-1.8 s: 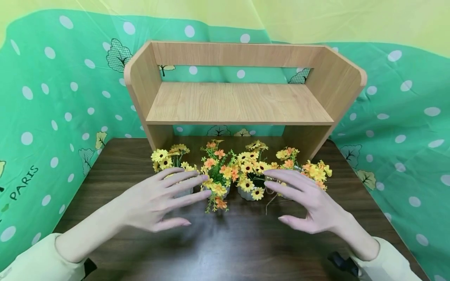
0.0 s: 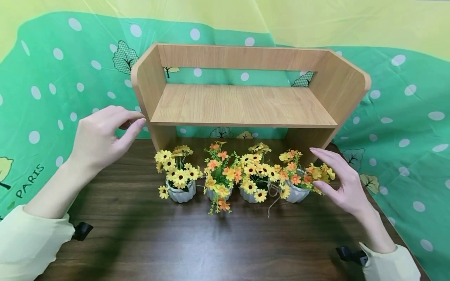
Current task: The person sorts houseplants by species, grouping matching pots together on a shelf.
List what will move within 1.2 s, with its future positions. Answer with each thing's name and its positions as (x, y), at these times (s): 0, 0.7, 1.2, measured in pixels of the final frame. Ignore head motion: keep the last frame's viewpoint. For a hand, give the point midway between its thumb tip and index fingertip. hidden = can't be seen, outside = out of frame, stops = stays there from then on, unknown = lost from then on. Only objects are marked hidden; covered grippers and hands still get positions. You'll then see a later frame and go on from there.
left hand: (148, 119) (132, 99) (138, 79)
right hand: (322, 167) (334, 165) (337, 163)

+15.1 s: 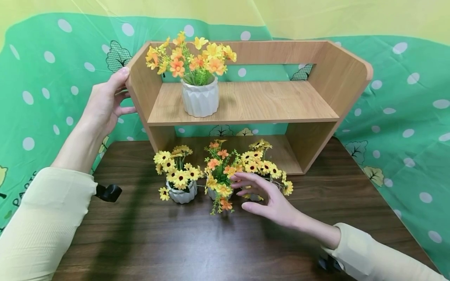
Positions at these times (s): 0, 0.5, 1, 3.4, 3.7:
right hand: (246, 189) (246, 209) (241, 216) unknown

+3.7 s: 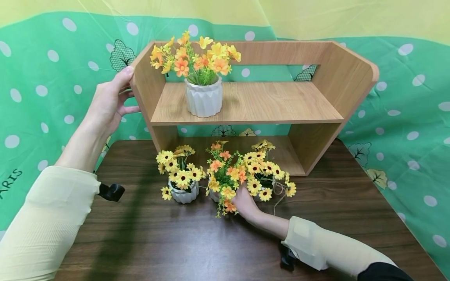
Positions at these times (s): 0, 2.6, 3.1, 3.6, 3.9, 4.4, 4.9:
white pot with orange and yellow flowers: (224, 179) hidden (260, 138) (277, 113) (285, 99) (291, 86) (291, 77)

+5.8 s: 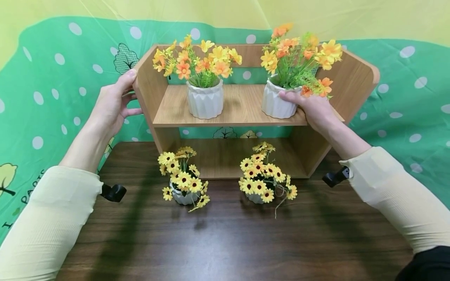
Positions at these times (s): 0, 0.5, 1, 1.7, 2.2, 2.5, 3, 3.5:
right hand: (291, 96) (293, 99) (293, 101) (311, 91) (324, 100) (333, 105) (326, 128) (308, 149)

